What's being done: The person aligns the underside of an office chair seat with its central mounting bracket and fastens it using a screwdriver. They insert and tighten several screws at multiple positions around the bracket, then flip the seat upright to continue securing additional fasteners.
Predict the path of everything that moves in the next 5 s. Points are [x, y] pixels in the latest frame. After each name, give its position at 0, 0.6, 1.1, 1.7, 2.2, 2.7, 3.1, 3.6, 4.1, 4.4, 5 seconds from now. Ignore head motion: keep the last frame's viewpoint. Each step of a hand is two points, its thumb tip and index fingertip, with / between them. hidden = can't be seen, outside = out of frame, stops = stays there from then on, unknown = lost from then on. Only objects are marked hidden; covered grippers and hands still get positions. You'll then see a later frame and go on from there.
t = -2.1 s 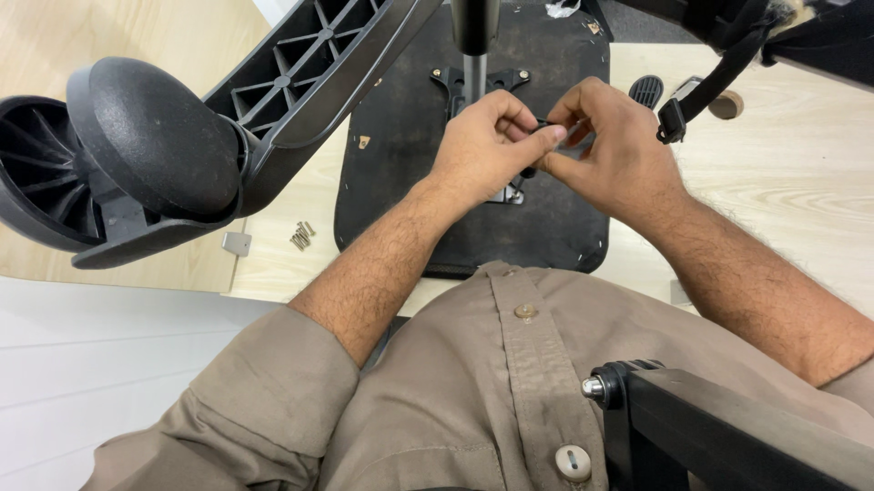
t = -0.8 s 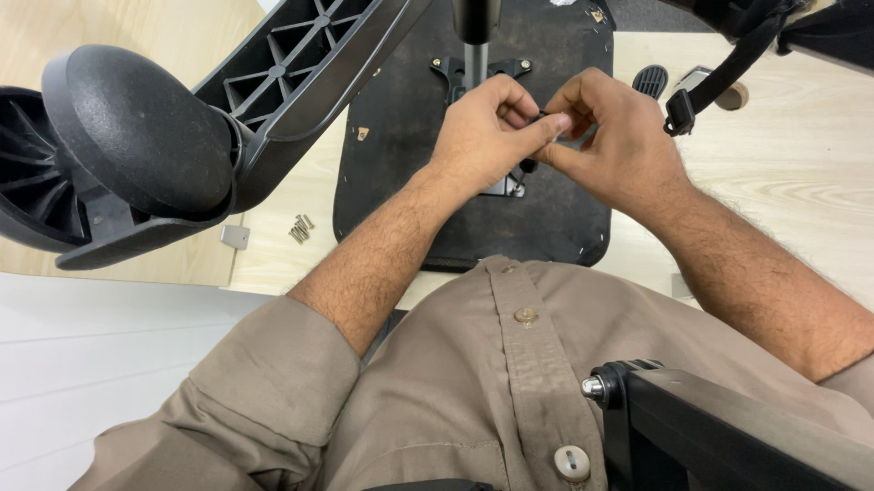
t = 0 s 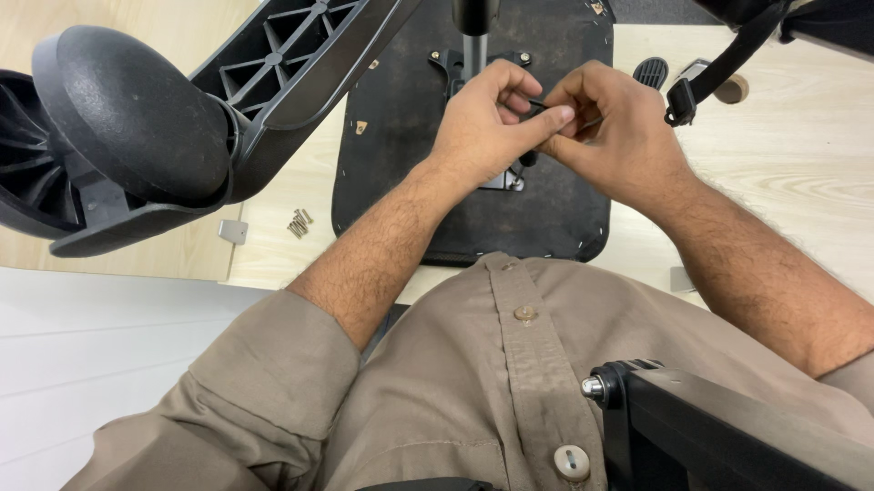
left hand: [560, 121]/[534, 93] [560, 130]/[537, 105] [566, 128]/[541, 76] [557, 139]/[527, 113] [559, 137]/[535, 117] [558, 139]/[535, 105] [566, 137]/[533, 128] [556, 138]/[529, 113] [562, 137]/[536, 103] [567, 138]/[529, 119] [561, 135]/[526, 129]
right hand: [542, 134]/[562, 109] [541, 152]/[536, 113] [547, 149]/[531, 113] [543, 154]/[557, 125] [551, 146]/[561, 122] [545, 150]/[557, 115] [545, 147]/[557, 121] [548, 146]/[559, 115] [549, 150]/[550, 117] [551, 148]/[546, 120] [544, 144]/[557, 116]

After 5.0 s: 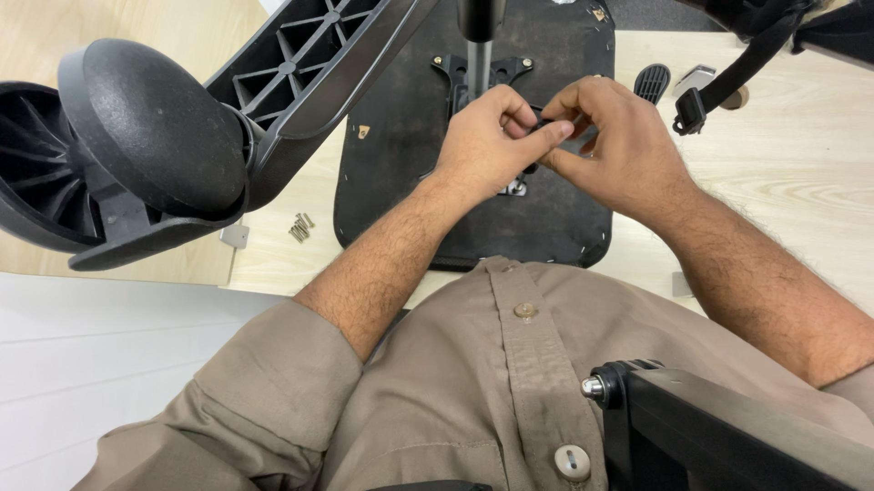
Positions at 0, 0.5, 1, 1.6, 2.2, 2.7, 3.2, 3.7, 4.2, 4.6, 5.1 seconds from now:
left hand: [560, 137]/[525, 131] [559, 134]/[530, 116] [558, 133]/[538, 94] [566, 141]/[538, 110] [559, 140]/[530, 109] [557, 138]/[531, 103] [556, 141]/[542, 98] [564, 136]/[536, 97] [561, 147]/[533, 116] [562, 138]/[542, 98] [558, 136]/[539, 104]
right hand: [544, 146]/[556, 117] [542, 151]/[552, 111] [547, 156]/[540, 117] [547, 155]/[546, 129] [541, 161]/[538, 116] [537, 162]/[532, 125] [545, 162]/[534, 127] [545, 162]/[546, 129] [548, 155]/[552, 126] [549, 153]/[544, 120] [547, 150]/[538, 119]

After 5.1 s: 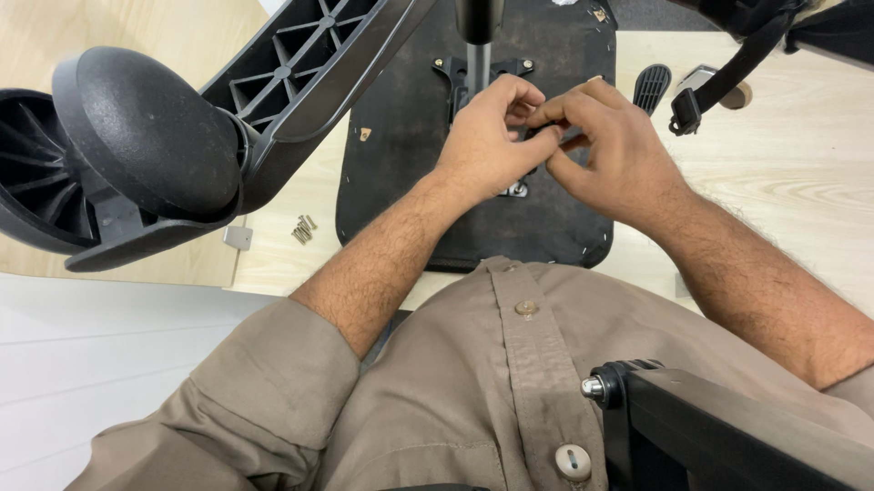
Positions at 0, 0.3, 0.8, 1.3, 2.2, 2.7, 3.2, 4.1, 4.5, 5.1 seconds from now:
left hand: [560, 133]/[541, 102] [554, 139]/[539, 103] [563, 134]/[546, 88] [569, 136]/[542, 94] [548, 132]/[535, 82] [564, 135]/[546, 88] [564, 138]/[527, 101] [564, 140]/[538, 105] [566, 146]/[529, 108] [564, 138]/[534, 91]
right hand: [548, 148]/[540, 117] [545, 153]/[540, 116] [550, 151]/[542, 113] [544, 154]/[551, 125] [550, 147]/[536, 110] [548, 143]/[542, 111] [546, 147]/[553, 123] [548, 159]/[571, 125] [546, 163]/[557, 129] [535, 163]/[540, 120]

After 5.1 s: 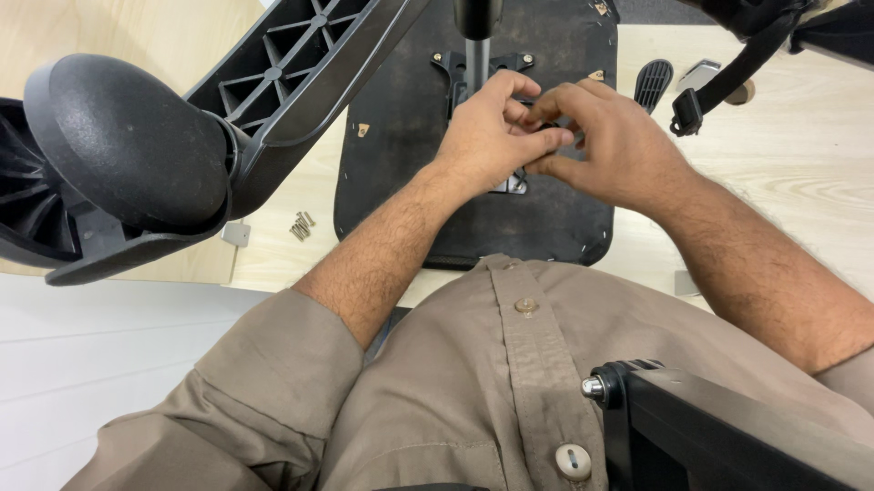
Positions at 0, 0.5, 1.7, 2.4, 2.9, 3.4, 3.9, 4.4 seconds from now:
left hand: [564, 139]/[534, 92] [563, 138]/[530, 82] [553, 135]/[526, 90] [550, 129]/[525, 89] stops
right hand: [536, 164]/[541, 120] [526, 174]/[541, 113] [539, 156]/[526, 128] [532, 159]/[521, 115] [528, 142]/[552, 113] [536, 143]/[530, 111] [523, 163]/[529, 112] [526, 162]/[546, 117]

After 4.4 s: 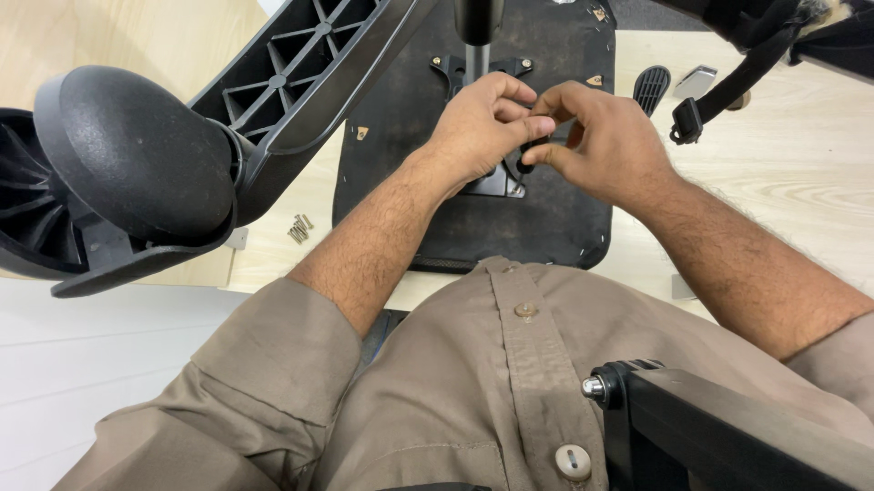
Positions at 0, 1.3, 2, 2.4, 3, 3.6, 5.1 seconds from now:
black-handled screwdriver: [530, 150] [546, 144] [547, 146] [553, 146] [578, 145] [530, 145] [525, 142]
black wheeled chair base: [296, 82] [296, 82] [316, 71] [303, 65] [339, 51] [462, 18] [462, 18]
left hand: [550, 126]/[532, 99] [465, 68]/[450, 73] [443, 47]/[420, 98] [432, 36]/[418, 81] [460, 44]/[443, 86] [481, 127]/[472, 125] [526, 129]/[509, 95]
right hand: [527, 163]/[547, 117] [542, 158]/[554, 120] [542, 153]/[546, 121] [550, 154]/[552, 123] [582, 132]/[610, 102] [533, 146]/[552, 114] [523, 146]/[509, 113]

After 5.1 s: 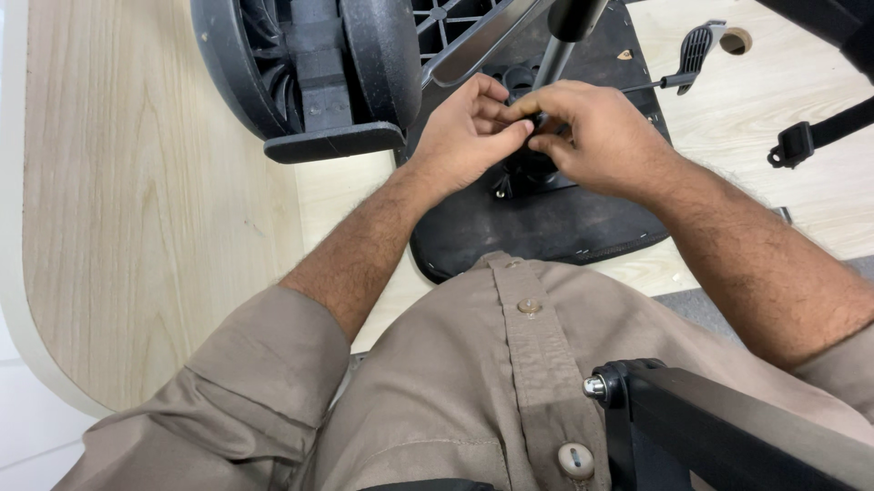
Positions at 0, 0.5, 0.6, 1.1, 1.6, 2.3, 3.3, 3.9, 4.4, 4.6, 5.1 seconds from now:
black-handled screwdriver: [527, 142] [529, 142] [522, 137] [524, 135] [525, 145] [527, 144] [522, 137] [523, 135] [679, 135] [769, 129] [795, 207]
left hand: [527, 128]/[509, 96] [529, 130]/[510, 92] [540, 139]/[515, 101] [541, 133]/[518, 93] [538, 129]/[507, 99] [533, 125]/[506, 97] [522, 114]/[504, 99] [519, 132]/[503, 129] [468, 224]/[476, 196] [466, 229]/[478, 192] [451, 83]/[404, 42]
right hand: [526, 146]/[509, 114] [528, 147]/[512, 122] [528, 143]/[523, 118] [538, 135]/[518, 115] [526, 143]/[516, 125] [531, 142]/[517, 125] [523, 141]/[500, 101] [515, 151]/[537, 120] [765, 97]/[752, 111] [862, 146]/[823, 157] [841, 229]/[810, 238]

